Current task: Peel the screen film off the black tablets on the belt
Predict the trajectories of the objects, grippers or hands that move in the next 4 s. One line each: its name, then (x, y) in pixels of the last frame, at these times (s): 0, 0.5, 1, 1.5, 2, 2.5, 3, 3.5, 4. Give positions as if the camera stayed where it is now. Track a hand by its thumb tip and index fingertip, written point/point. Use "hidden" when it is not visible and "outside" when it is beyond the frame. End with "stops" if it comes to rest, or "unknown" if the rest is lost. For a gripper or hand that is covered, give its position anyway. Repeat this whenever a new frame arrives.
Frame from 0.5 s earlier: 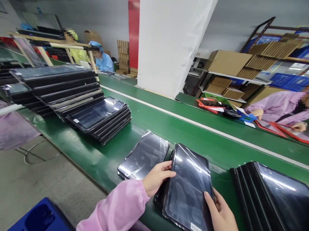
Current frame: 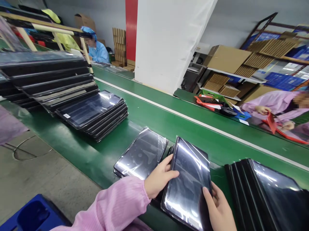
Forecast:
black tablet with screen film: (188, 185) (142, 157) (141, 158) (139, 159) (148, 143) (171, 148) (222, 168) (219, 159) (205, 149)
black tablet with screen film: (142, 155) (140, 157) (139, 160) (137, 163) (152, 141) (175, 146) (228, 161) (224, 154) (209, 145)
tablet stack topped with black foam sheet: hidden hidden hidden hidden (177, 189) (177, 189) (177, 189) (151, 154) (158, 152)
left hand: (180, 174)/(179, 155) (137, 143)/(138, 141) (137, 147)/(135, 140) (134, 148)/(135, 145) (139, 134)/(145, 135) (160, 140)/(159, 140) (166, 186)/(173, 160) (137, 182)/(143, 168) (151, 175)/(154, 153)
right hand: (204, 184)/(207, 182) (153, 167)/(156, 160) (150, 172)/(156, 165) (151, 174)/(155, 168) (184, 160)/(192, 150) (198, 154)/(195, 147) (219, 175)/(219, 176) (218, 168)/(221, 169) (208, 157)/(212, 157)

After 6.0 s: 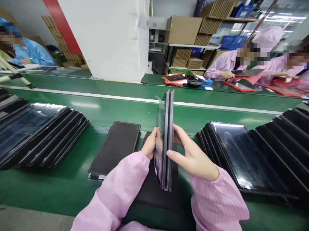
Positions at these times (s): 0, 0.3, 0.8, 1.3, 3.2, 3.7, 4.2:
black tablet with screen film: (162, 142) (163, 142) (162, 141) (163, 141) (168, 158) (167, 152) (174, 157)
black tablet with screen film: (170, 141) (172, 141) (171, 141) (171, 140) (179, 158) (174, 152) (185, 160)
right hand: (166, 150)/(165, 122) (168, 150)/(166, 122) (168, 152)/(165, 121) (166, 151)/(166, 122) (178, 163)/(174, 137) (179, 156)/(180, 128) (190, 136)/(198, 102)

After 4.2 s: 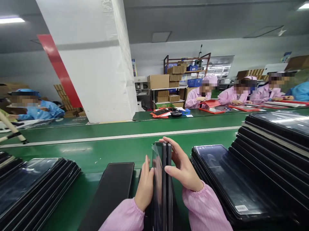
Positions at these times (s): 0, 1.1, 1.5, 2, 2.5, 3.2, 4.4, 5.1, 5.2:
black tablet with screen film: (160, 189) (153, 172) (152, 173) (151, 174) (152, 175) (152, 176) (157, 181) (160, 170) (161, 169)
black tablet with screen film: (169, 189) (160, 172) (160, 173) (158, 174) (159, 175) (161, 176) (169, 172) (173, 167) (174, 167)
left hand: (151, 165)/(147, 152) (159, 155)/(159, 138) (158, 156)/(159, 139) (156, 164)/(159, 141) (156, 169)/(159, 143) (157, 161)/(161, 147) (148, 146)/(154, 162) (149, 144)/(150, 146) (150, 144)/(150, 146)
right hand: (162, 165)/(163, 138) (161, 151)/(159, 135) (160, 153)/(158, 136) (158, 162)/(157, 137) (158, 166)/(157, 139) (162, 157)/(157, 144) (156, 180)/(163, 161) (169, 214)/(165, 148) (170, 213)/(166, 148)

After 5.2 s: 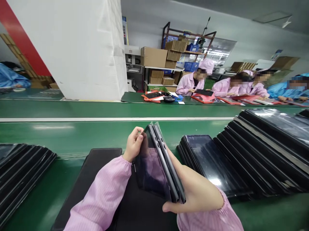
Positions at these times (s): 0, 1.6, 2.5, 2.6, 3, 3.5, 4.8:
black tablet with screen film: (154, 164) (155, 171) (155, 167) (155, 165) (156, 165) (155, 172) (155, 191)
black tablet with screen film: (169, 163) (172, 171) (172, 166) (172, 165) (172, 164) (171, 174) (171, 189)
right hand: (162, 213)/(162, 142) outside/(162, 148) (165, 224)/(162, 144) (165, 220)/(163, 144) (165, 219)/(163, 143) outside/(163, 147) (165, 223)/(165, 146)

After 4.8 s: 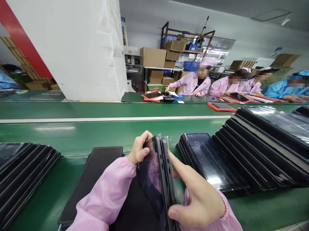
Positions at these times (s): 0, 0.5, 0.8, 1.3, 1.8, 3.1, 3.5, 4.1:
black tablet with screen film: (154, 183) (153, 183) (152, 184) (153, 186) (156, 184) (154, 185) (147, 174) (143, 157)
black tablet with screen film: (169, 181) (168, 182) (168, 183) (171, 185) (174, 183) (173, 184) (158, 168) (155, 154)
left hand: (148, 150)/(150, 144) (148, 151)/(150, 145) (147, 153)/(149, 146) (149, 156)/(151, 146) (151, 154)/(151, 146) unknown
right hand: (163, 208)/(163, 141) (158, 214)/(159, 145) (156, 212)/(156, 148) (159, 221)/(157, 148) (166, 211)/(160, 146) (166, 211)/(160, 148) (161, 221)/(158, 159) (165, 167)/(157, 144)

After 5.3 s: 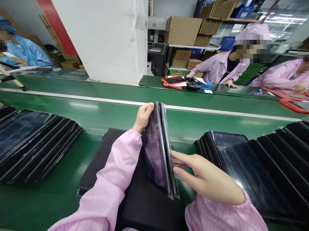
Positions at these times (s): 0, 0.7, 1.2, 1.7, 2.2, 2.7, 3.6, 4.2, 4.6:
black tablet with screen film: (155, 151) (156, 151) (156, 151) (154, 152) (154, 155) (154, 159) (153, 170) (159, 173) (173, 181)
black tablet with screen film: (168, 150) (168, 150) (168, 151) (164, 152) (164, 155) (165, 159) (167, 170) (173, 174) (192, 184)
left hand: (154, 103)/(155, 112) (154, 103)/(154, 112) (154, 103)/(154, 113) (154, 104)/(157, 112) (153, 104)/(158, 112) (155, 106)/(161, 111) (161, 119)/(167, 117) (169, 130)/(175, 123) (192, 148)/(188, 133)
right hand: (174, 168)/(158, 156) (176, 169)/(164, 167) (176, 172)/(161, 168) (170, 172)/(154, 155) (172, 178)/(154, 156) (170, 183)/(155, 162) (163, 192)/(152, 159) (169, 183)/(160, 162) (198, 142)/(182, 135)

